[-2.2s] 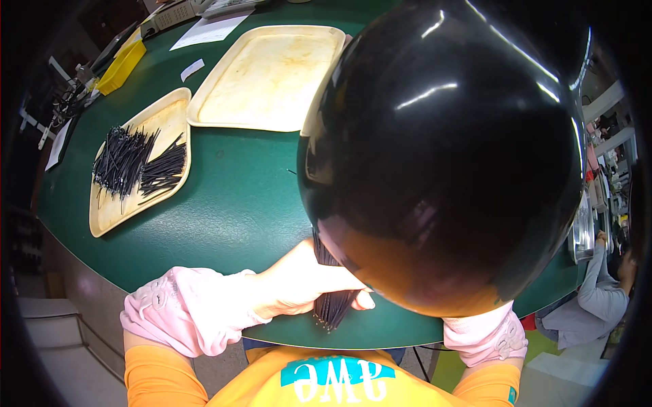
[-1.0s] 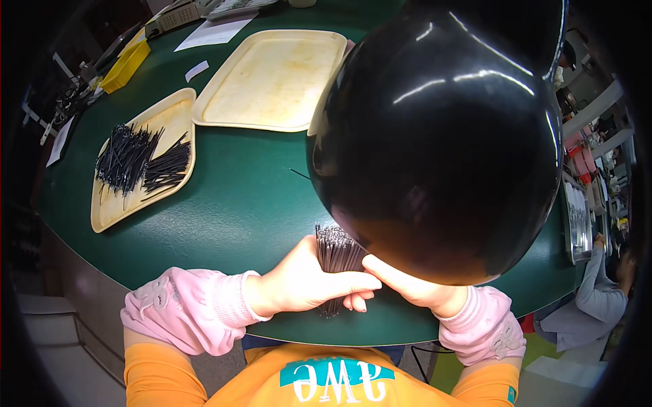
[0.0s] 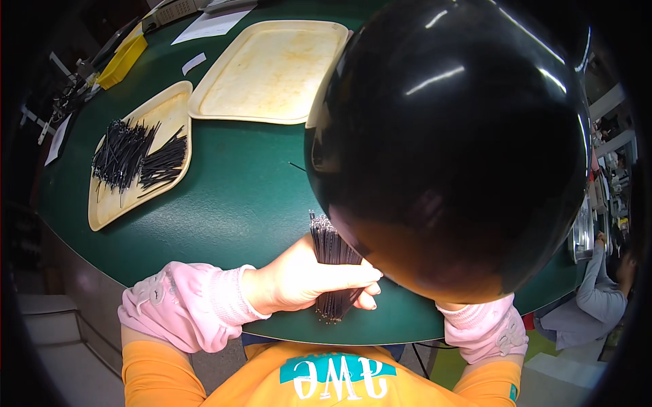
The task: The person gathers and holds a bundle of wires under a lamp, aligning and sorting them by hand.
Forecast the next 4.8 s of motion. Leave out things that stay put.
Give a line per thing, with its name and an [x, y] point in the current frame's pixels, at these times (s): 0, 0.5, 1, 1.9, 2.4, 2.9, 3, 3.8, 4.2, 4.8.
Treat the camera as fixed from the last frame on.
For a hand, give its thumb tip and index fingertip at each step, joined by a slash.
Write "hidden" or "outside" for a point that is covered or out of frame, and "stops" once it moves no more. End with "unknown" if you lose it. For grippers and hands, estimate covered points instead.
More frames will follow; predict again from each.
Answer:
left hand: [371, 273]/[375, 271] [373, 271]/[383, 267] [377, 278]/[382, 281] [381, 290]/[376, 296] [374, 269]/[374, 274] [373, 276]/[372, 281] [374, 277]/[372, 280] [365, 275]/[376, 268] [369, 265]/[385, 260] [380, 278]/[387, 276]
right hand: [407, 227]/[391, 242] [388, 249]/[378, 264] [382, 254]/[376, 257] [429, 186]/[420, 187] [410, 220]/[400, 223] [423, 216]/[413, 219] [424, 217]/[414, 220] [421, 217]/[410, 222] [415, 227]/[403, 232] [384, 253]/[375, 263]

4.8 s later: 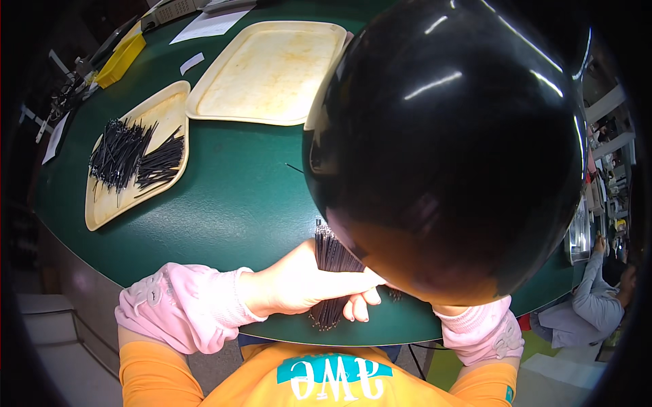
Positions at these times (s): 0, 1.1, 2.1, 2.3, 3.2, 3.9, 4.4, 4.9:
left hand: [377, 279]/[384, 277] [367, 276]/[370, 278] [367, 273]/[369, 275] [368, 272]/[368, 273] [370, 267]/[375, 268] [373, 281]/[374, 280] [366, 280]/[372, 276] [367, 279]/[373, 268]
right hand: [380, 254]/[372, 264] [379, 256]/[369, 257] [391, 246]/[395, 235] [396, 238]/[400, 232] [409, 225]/[395, 243] [381, 259]/[372, 253] [386, 262]/[379, 265] [405, 228]/[388, 247]

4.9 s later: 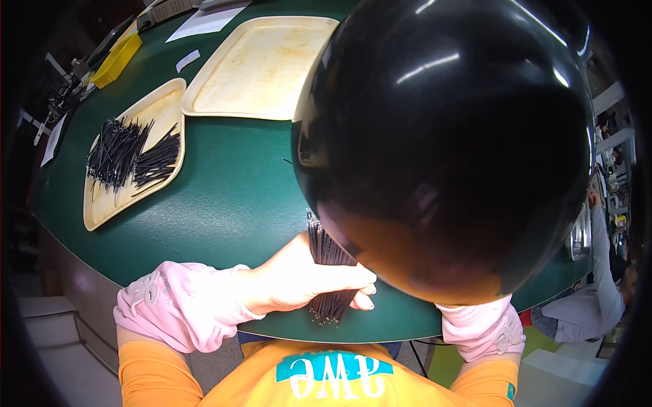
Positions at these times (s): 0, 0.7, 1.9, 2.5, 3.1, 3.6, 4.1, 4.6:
left hand: [367, 275]/[373, 264] [361, 277]/[372, 266] [363, 268]/[374, 256] [369, 280]/[375, 277] [366, 277]/[372, 266] [360, 270]/[369, 257] [366, 277]/[372, 261] [363, 266]/[373, 255]
right hand: [405, 223]/[389, 242] [384, 252]/[375, 260] [401, 230]/[385, 248] [380, 240]/[371, 256] [377, 250]/[368, 246] [415, 217]/[404, 240] [391, 233]/[373, 243] [405, 217]/[390, 235]

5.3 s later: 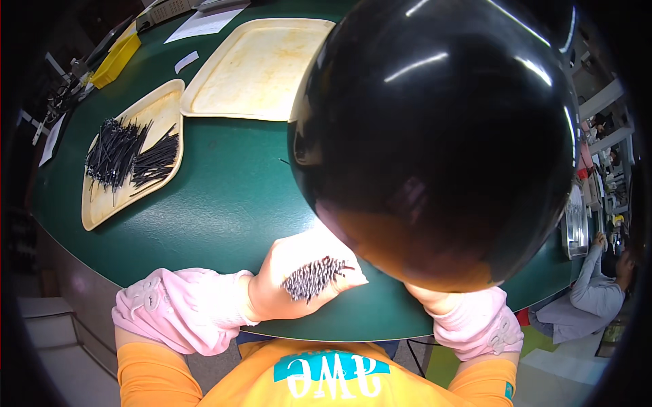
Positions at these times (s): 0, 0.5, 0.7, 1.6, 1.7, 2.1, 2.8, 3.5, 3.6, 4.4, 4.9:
bundle of black wires: [317, 277] [338, 264] [338, 263] [324, 252] [325, 254] [322, 256] [327, 260] [325, 256] [324, 254] [327, 256] [328, 259]
left hand: [356, 275]/[359, 259] [365, 276]/[367, 264] [363, 273]/[363, 263] [366, 262]/[367, 261] [366, 266]/[362, 271] [364, 270]/[357, 274] [367, 273]/[364, 278] [358, 262]/[364, 262] [359, 263]/[362, 264] [363, 261]/[363, 262] [365, 269]/[372, 270]
right hand: [400, 222]/[391, 232] [463, 178]/[469, 165] [471, 149]/[481, 131] [385, 230]/[371, 232] [382, 231]/[367, 232] [396, 217]/[380, 218] [381, 232]/[369, 231] [386, 230]/[378, 226] [388, 227]/[380, 223] [380, 236]/[371, 239] [388, 228]/[379, 229]

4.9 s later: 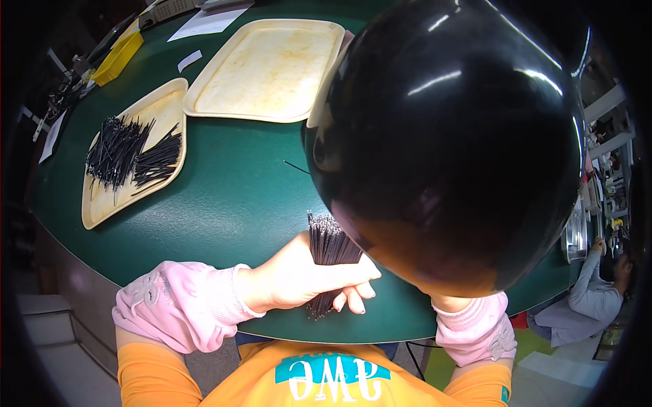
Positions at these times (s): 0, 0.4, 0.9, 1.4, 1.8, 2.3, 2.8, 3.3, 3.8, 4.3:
bundle of black wires: [332, 261] [331, 261] [333, 263] [328, 257] [328, 258] [327, 255] [323, 241] [329, 246] [329, 258] [329, 261]
left hand: [369, 271]/[375, 273] [370, 268]/[378, 268] [368, 274]/[371, 270] [364, 267]/[362, 266] [362, 267]/[362, 265] [360, 259]/[362, 258] [361, 264]/[359, 252] [365, 265]/[366, 256] [362, 264]/[369, 256] [364, 265]/[370, 266]
right hand: [392, 232]/[383, 232] [370, 248]/[365, 245] [399, 224]/[388, 225] [414, 207]/[397, 211] [391, 235]/[375, 246] [380, 251]/[364, 248] [392, 230]/[383, 227] [386, 251]/[371, 235] [376, 249]/[366, 233] [399, 234]/[378, 232]

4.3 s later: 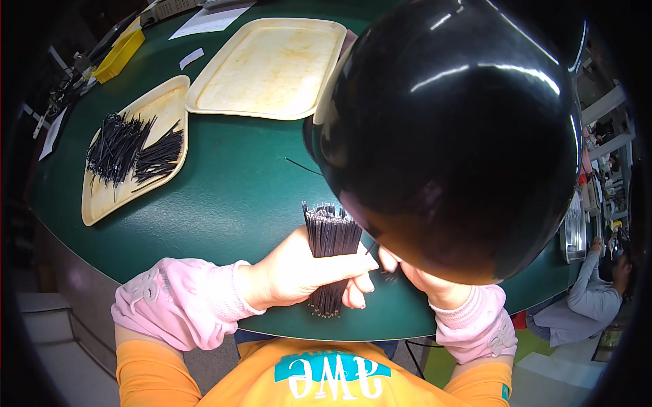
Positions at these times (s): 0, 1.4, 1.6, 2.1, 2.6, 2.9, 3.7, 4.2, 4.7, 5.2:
left hand: [366, 261]/[373, 263] [365, 264]/[366, 262] [366, 265]/[368, 260] [367, 266]/[372, 259] [372, 255]/[385, 252] [373, 270]/[384, 269] [369, 265]/[365, 272] [369, 260]/[371, 259] [370, 257]/[381, 257] [366, 259]/[367, 266]
right hand: [401, 231]/[380, 229] [395, 217]/[370, 219] [394, 226]/[366, 229] [382, 234]/[369, 226] [398, 230]/[374, 232] [393, 236]/[371, 237] [407, 220]/[388, 231] [388, 242]/[371, 242] [384, 240]/[370, 243] [379, 232]/[375, 243]

